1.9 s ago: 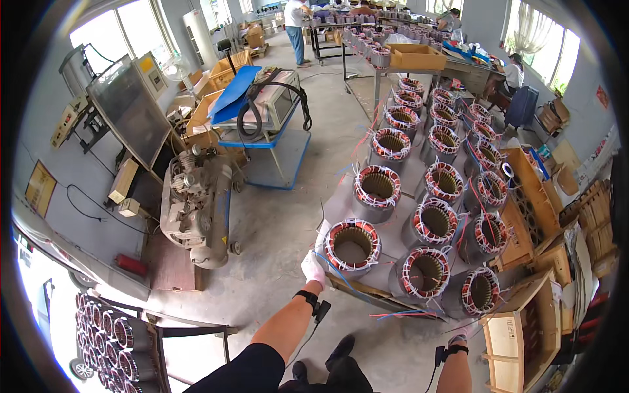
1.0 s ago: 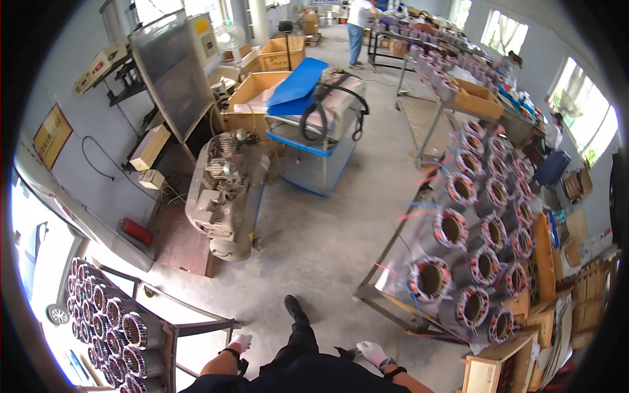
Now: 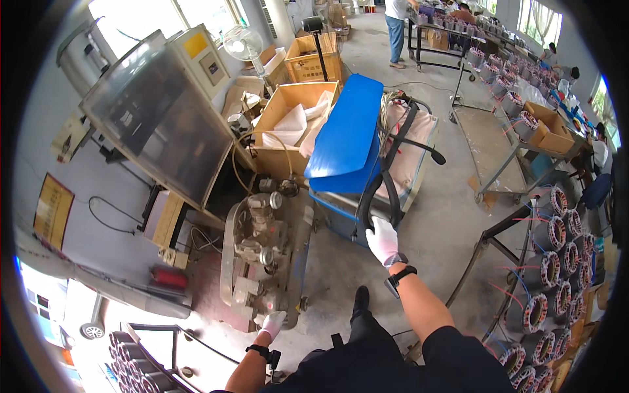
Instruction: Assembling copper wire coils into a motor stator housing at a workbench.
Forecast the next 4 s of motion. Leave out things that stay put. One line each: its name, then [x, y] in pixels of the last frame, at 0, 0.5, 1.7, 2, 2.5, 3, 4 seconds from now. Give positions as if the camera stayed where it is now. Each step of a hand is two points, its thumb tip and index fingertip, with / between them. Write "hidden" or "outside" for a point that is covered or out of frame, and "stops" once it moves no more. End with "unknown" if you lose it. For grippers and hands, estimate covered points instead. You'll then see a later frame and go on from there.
blue trolley with tester, blue sheets and hoses: [371, 152] [375, 156] [393, 189] [387, 196] [376, 214] [369, 249] [349, 325]
left hand: [284, 311]/[288, 313] [301, 224]/[295, 215] [357, 258]/[358, 260] [355, 266]/[355, 261] [344, 289]/[341, 280] [327, 324]/[325, 319] outside
right hand: [369, 230]/[375, 218] [377, 218]/[377, 217] [423, 269]/[427, 268] [421, 268]/[421, 270] [413, 294]/[413, 296] [395, 338]/[396, 338] outside

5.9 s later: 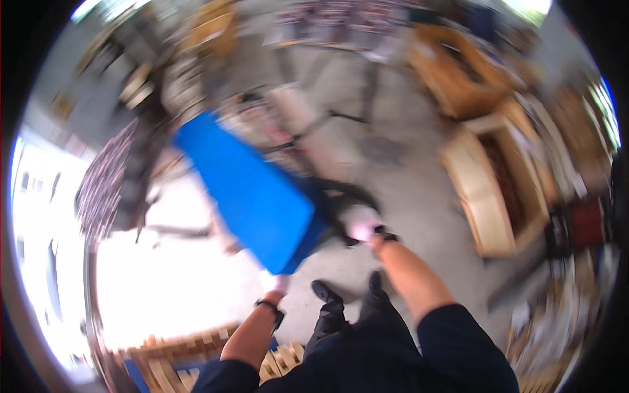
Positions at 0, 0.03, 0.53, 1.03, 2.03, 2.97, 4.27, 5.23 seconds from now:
blue trolley with tester, blue sheets and hoses: [270, 182] [274, 181] [287, 207] [306, 250] [408, 364] outside hidden hidden
left hand: [300, 255]/[302, 255] [289, 265]/[291, 266] [328, 281]/[329, 280] [351, 318]/[349, 318] outside outside outside unknown
right hand: [362, 210]/[359, 206] [355, 218]/[352, 214] [399, 227]/[400, 223] [431, 243]/[428, 239] [482, 327]/[481, 324] outside outside unknown

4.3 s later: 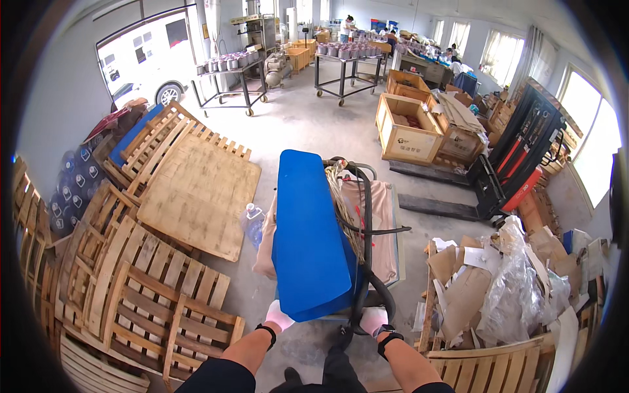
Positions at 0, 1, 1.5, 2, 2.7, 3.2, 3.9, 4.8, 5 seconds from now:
blue trolley with tester, blue sheets and hoses: [329, 234] [297, 351] outside outside outside outside outside hidden hidden
left hand: [299, 306]/[297, 305] outside/[237, 388] outside outside unknown
right hand: [362, 316]/[362, 315] outside outside unknown

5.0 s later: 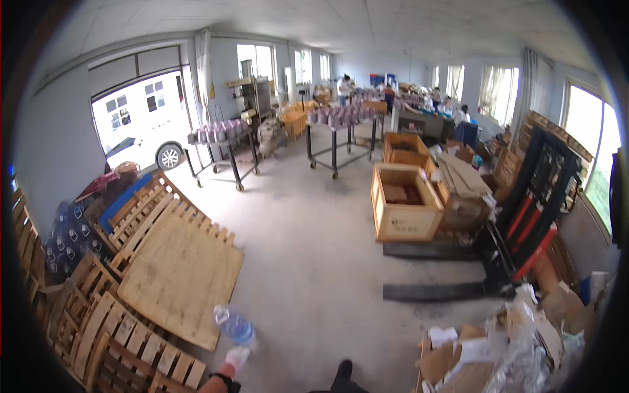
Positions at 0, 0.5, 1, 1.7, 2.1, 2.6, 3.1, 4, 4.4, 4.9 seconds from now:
left hand: [248, 353]/[247, 353] [260, 341]/[256, 343] [251, 222]/[253, 226] [251, 193]/[250, 196] [254, 159]/[255, 161] [263, 156]/[262, 158] [273, 135]/[272, 136] [305, 114]/[305, 116] [310, 118]/[310, 120] [324, 107]/[323, 108]
right hand: outside [391, 280]/[392, 286] [348, 248]/[351, 255] [317, 175]/[319, 179] [315, 177]/[318, 179] [293, 135]/[294, 137] [299, 128]/[301, 131] [330, 132]/[330, 133] [342, 115]/[342, 116] [341, 113]/[341, 114]

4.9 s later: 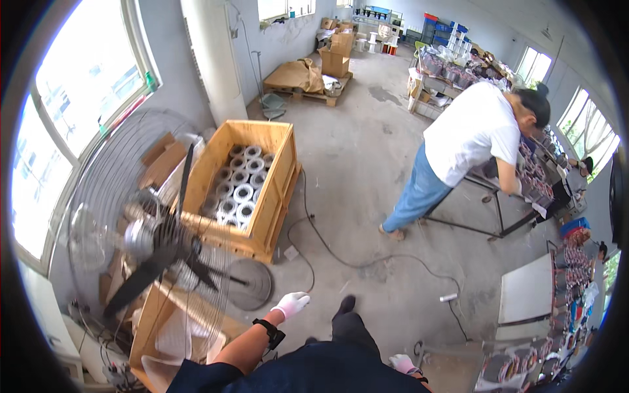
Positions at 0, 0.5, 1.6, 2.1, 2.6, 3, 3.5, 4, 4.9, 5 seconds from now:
left hand: [305, 300]/[304, 302] [267, 250]/[264, 251] [331, 90]/[330, 91] [353, 54]/[352, 56] [363, 54]/[363, 56] [367, 39]/[367, 40] [376, 39]/[376, 40] [389, 31]/[389, 32] [423, 40]/[422, 39] [430, 41]/[429, 41]
right hand: [387, 360]/[388, 360] [376, 179]/[376, 185] [393, 87]/[393, 91] [401, 94]/[401, 98] [404, 56]/[403, 58] [399, 63]/[399, 65] [406, 45]/[406, 47] [407, 41]/[407, 43] [429, 52]/[427, 52] [431, 53]/[429, 54]

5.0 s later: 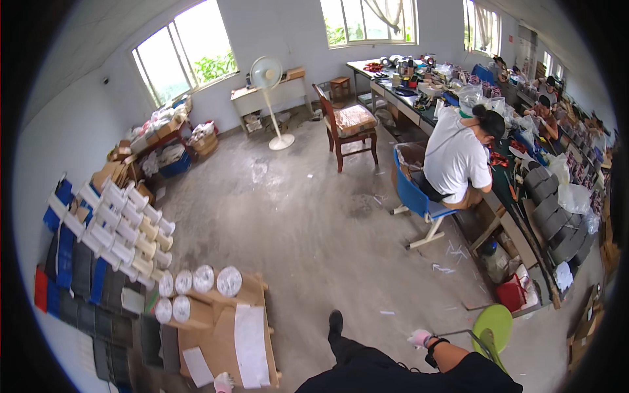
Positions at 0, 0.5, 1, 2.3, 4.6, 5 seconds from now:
beige thread spool: hidden [399, 81] [399, 81] [399, 81] [439, 122] [439, 124]
white thread spool: hidden [442, 110] [442, 110] [442, 110] [454, 124] [454, 129]
left hand: [226, 371]/[230, 376] [262, 290]/[262, 294] [277, 175]/[278, 178] [407, 87]/[408, 89] [435, 111]/[444, 114] [416, 95]/[418, 97]
right hand: [405, 341]/[411, 345] [364, 242]/[366, 249] [371, 224]/[372, 232] [404, 75]/[403, 76] [453, 104]/[457, 101] [422, 115]/[424, 115]

